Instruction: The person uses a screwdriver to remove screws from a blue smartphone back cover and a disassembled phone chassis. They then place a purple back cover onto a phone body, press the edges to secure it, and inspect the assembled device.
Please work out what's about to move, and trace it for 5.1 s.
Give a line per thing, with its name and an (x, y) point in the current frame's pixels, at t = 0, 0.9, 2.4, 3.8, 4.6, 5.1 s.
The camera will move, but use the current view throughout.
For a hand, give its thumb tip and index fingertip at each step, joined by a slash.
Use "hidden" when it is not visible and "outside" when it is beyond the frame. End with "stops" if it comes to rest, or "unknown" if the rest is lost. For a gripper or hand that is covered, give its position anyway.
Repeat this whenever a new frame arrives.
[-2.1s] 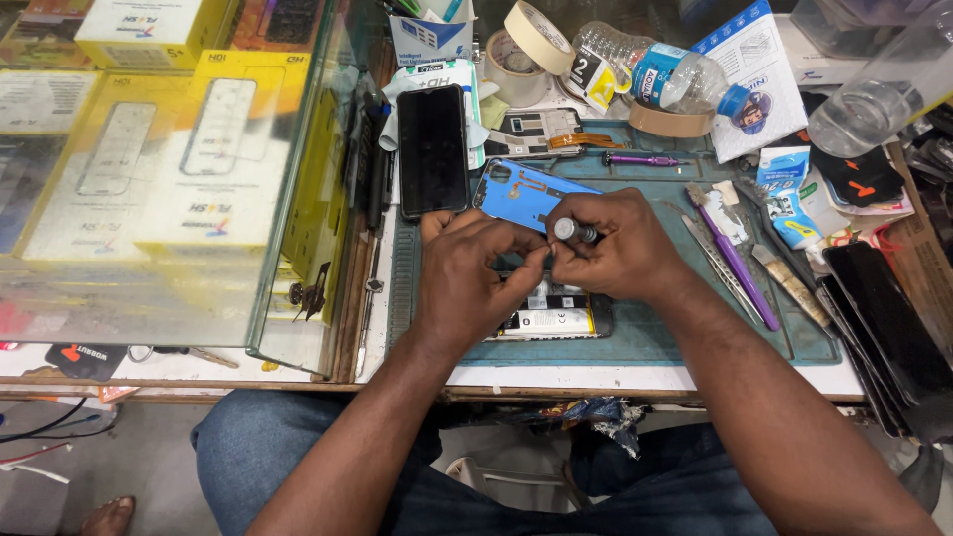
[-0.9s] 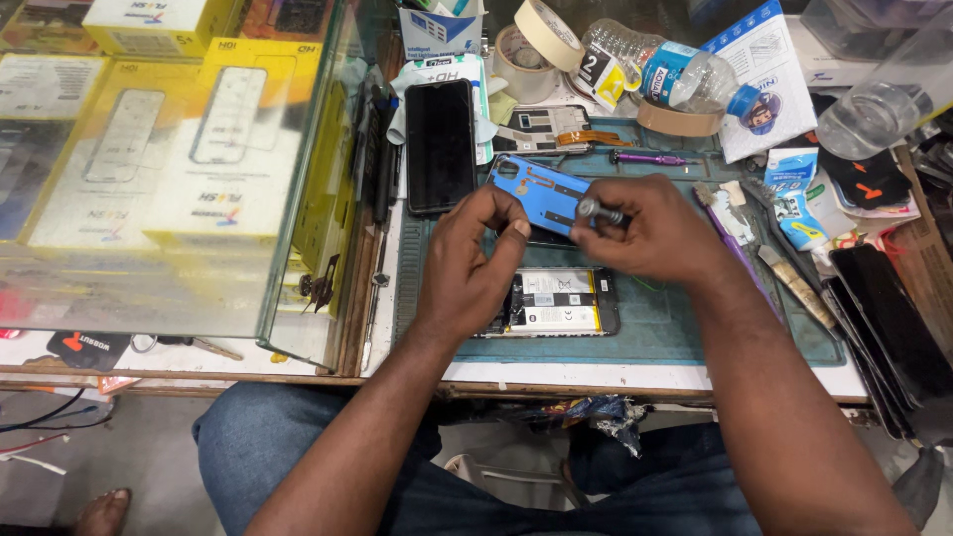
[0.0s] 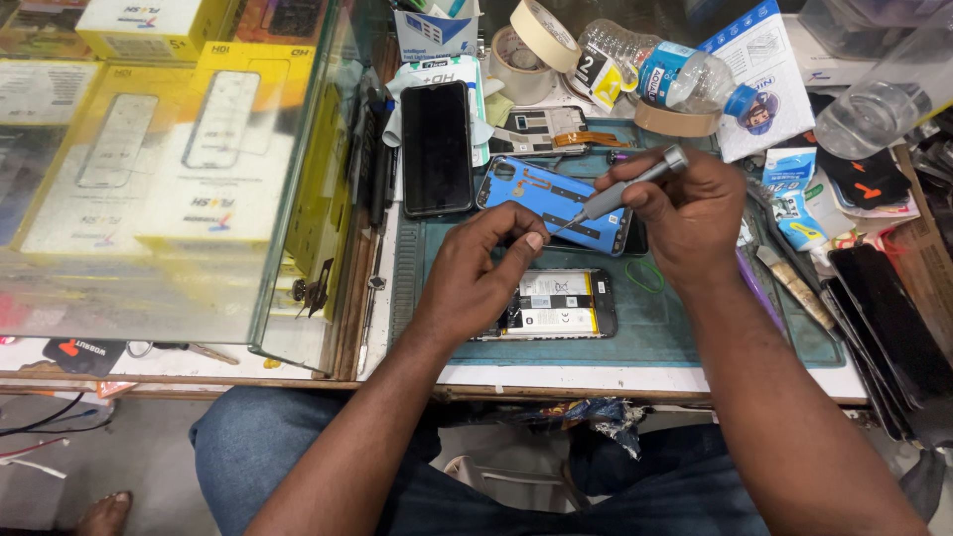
gray precision screwdriver: (618, 192) (604, 202) (602, 195) (631, 245) (639, 249) (629, 246)
left hand: (539, 238)/(539, 245) (535, 242)/(531, 247) (528, 245)/(541, 243) (548, 276)/(552, 274) stops
right hand: (633, 194)/(627, 175) (608, 205)/(607, 184) (605, 206)/(616, 126) (619, 257)/(639, 195) (604, 262)/(633, 211) (606, 261)/(623, 206)

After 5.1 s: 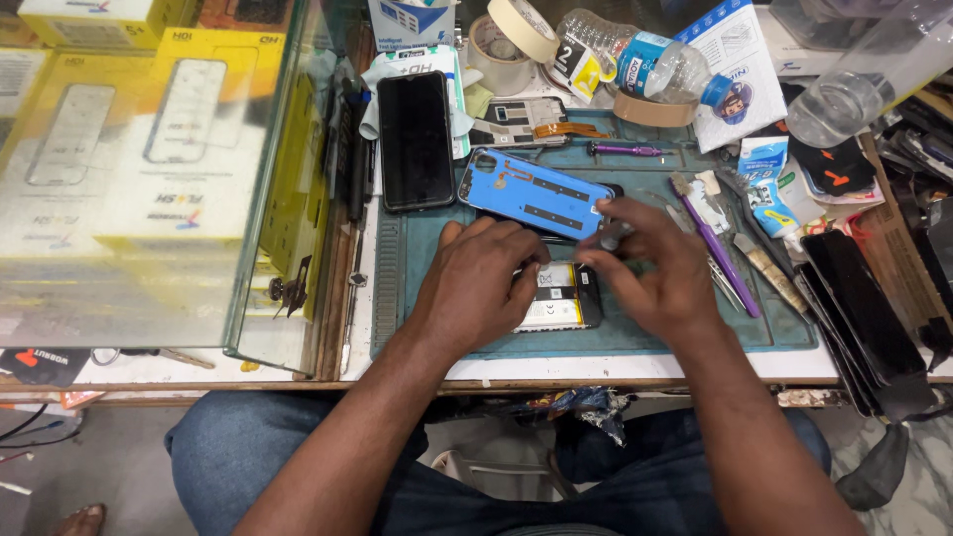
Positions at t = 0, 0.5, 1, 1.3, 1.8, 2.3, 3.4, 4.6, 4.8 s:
gray precision screwdriver: (610, 238) (613, 236) (624, 231) (670, 114) (607, 122) (584, 134) (560, 162) stops
left hand: (534, 270)/(537, 266) (534, 270)/(537, 266) (530, 269)/(536, 265) (531, 268)/(534, 264) (495, 213)/(496, 210) (495, 215)/(496, 214) (514, 239)/(510, 231) stops
right hand: (589, 254)/(604, 199) (597, 254)/(608, 198) (605, 242)/(640, 172) (653, 122)/(691, 43) (591, 133)/(619, 59) (566, 148)/(586, 86) (542, 177)/(564, 109) (547, 182)/(566, 115) (546, 184)/(566, 116)

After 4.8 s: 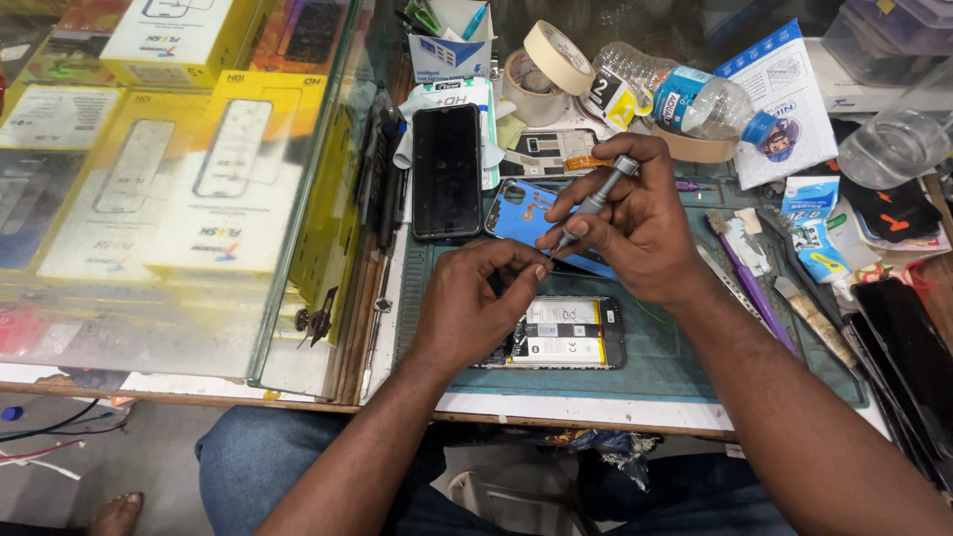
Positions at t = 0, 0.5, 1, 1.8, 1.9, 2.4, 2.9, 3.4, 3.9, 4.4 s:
gray precision screwdriver: (593, 204) (589, 210) (590, 210) (663, 210) (670, 238) (706, 257) (683, 258) (691, 255) (696, 255) (684, 265)
left hand: (539, 274)/(538, 266) (533, 269)/(538, 266) (532, 264)/(539, 262) (552, 303)/(552, 295) (551, 303)/(552, 295) (483, 268)/(484, 260) outside/(498, 524) outside (591, 534)/(568, 517) (600, 508)/(577, 494)
right hand: (574, 220)/(598, 153) (574, 229)/(598, 162) (576, 225)/(599, 166) (627, 234)/(668, 162) (642, 254)/(674, 188) (671, 267)/(723, 212) (662, 262)/(706, 210) (670, 256)/(715, 213) (674, 258)/(721, 215) (658, 269)/(709, 228)

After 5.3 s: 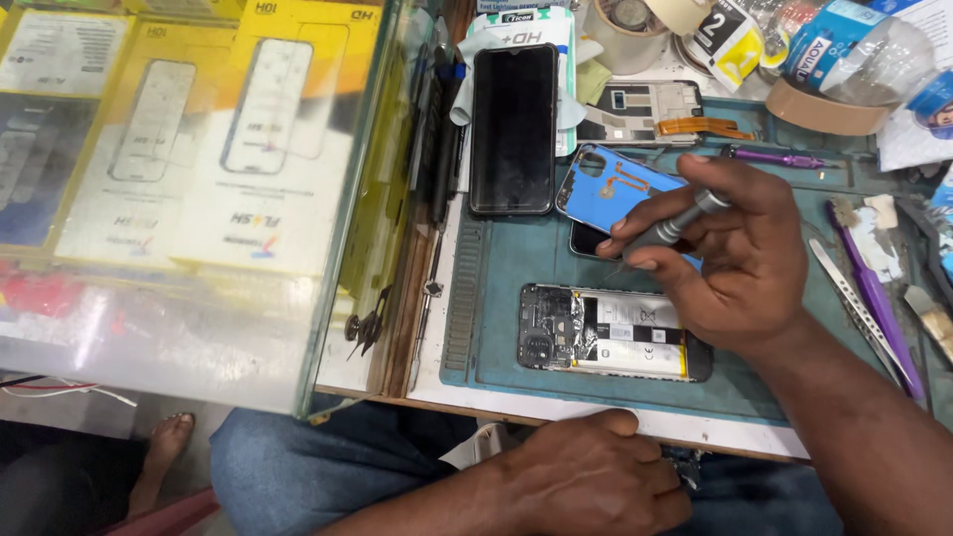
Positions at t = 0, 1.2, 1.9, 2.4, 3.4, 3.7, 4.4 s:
gray precision screwdriver: (670, 229) (602, 259) (579, 276) (566, 283) (550, 290) (555, 288) (552, 298)
right hand: (638, 259)/(681, 169) (582, 283)/(598, 222) (564, 298)/(571, 247) (556, 304)/(560, 253) (539, 311)/(521, 249) (531, 317)/(520, 253) (540, 325)/(511, 263)

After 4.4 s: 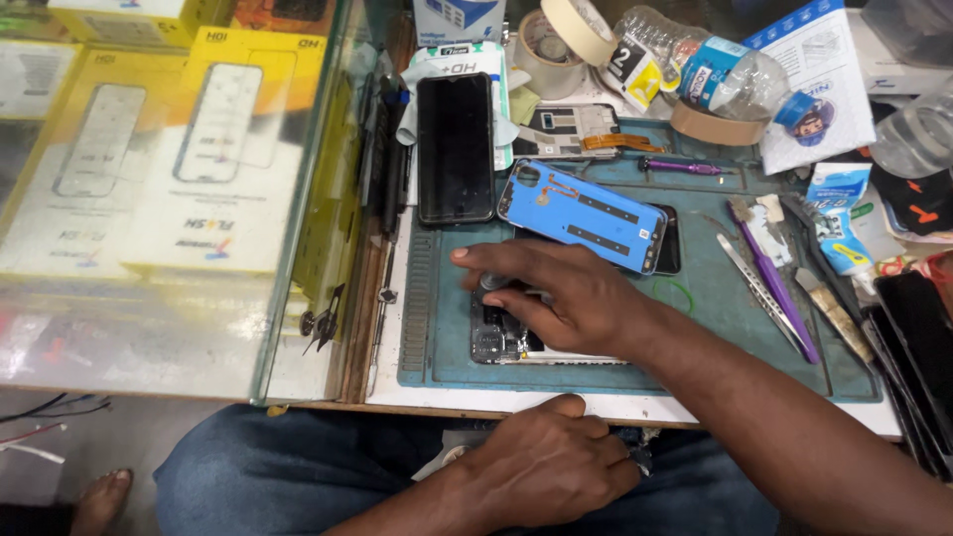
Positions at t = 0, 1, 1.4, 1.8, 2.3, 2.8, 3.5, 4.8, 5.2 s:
gray precision screwdriver: (493, 281) (636, 176) (640, 179) (667, 159) (652, 168) (634, 173) (639, 177) (633, 180) (633, 184)
left hand: (609, 482)/(600, 479) (552, 290)/(540, 283) (538, 266)/(530, 290) (567, 225)/(568, 256) (537, 215)/(547, 246) (525, 214)/(535, 235) (533, 216)/(549, 247) (522, 212)/(544, 253) (517, 212)/(544, 255)
right hand: (485, 308)/(455, 251) (623, 195)/(679, 101) (630, 200)/(681, 102) (652, 179)/(716, 71) (639, 193)/(683, 80) (622, 198)/(669, 90) (626, 204)/(673, 98) (618, 203)/(668, 114) (618, 206)/(668, 118)

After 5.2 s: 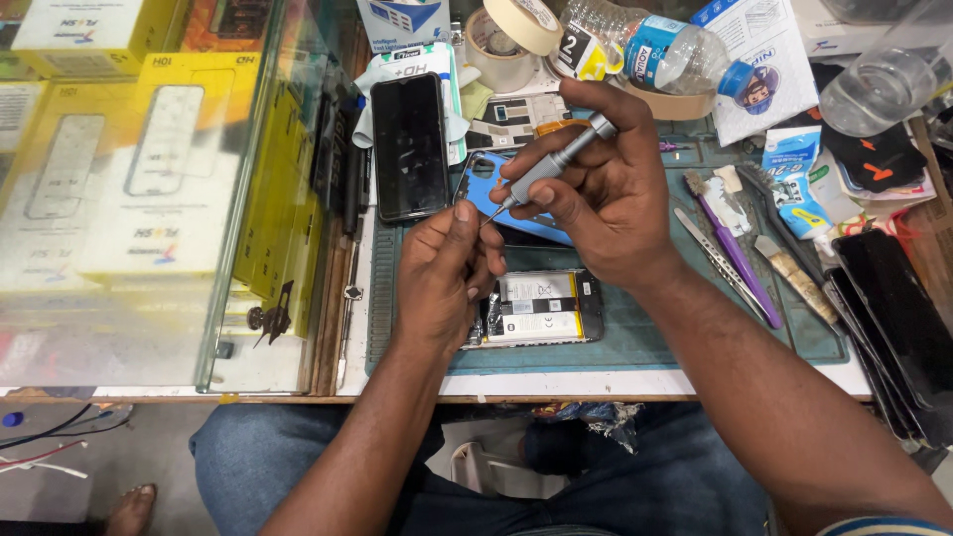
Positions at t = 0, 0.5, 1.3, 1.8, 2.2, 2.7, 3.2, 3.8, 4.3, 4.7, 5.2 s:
gray precision screwdriver: (551, 165) (545, 179) (652, 200) (654, 265) (687, 259) (703, 260) (692, 268) (696, 271) (685, 277) (644, 287) (629, 292)
left hand: (457, 204)/(490, 242) (466, 205)/(495, 238) (540, 283)/(545, 267) (576, 348)/(562, 302) (576, 349)/(555, 283) unknown
right hand: (540, 187)/(574, 100) (535, 203)/(562, 121) (630, 219)/(674, 138) (634, 282)/(671, 219) (666, 265)/(725, 215) (681, 266)/(755, 217) (665, 281)/(732, 221) (677, 288)/(735, 222) (667, 292)/(719, 229) (625, 304)/(654, 243) (610, 310)/(628, 252)

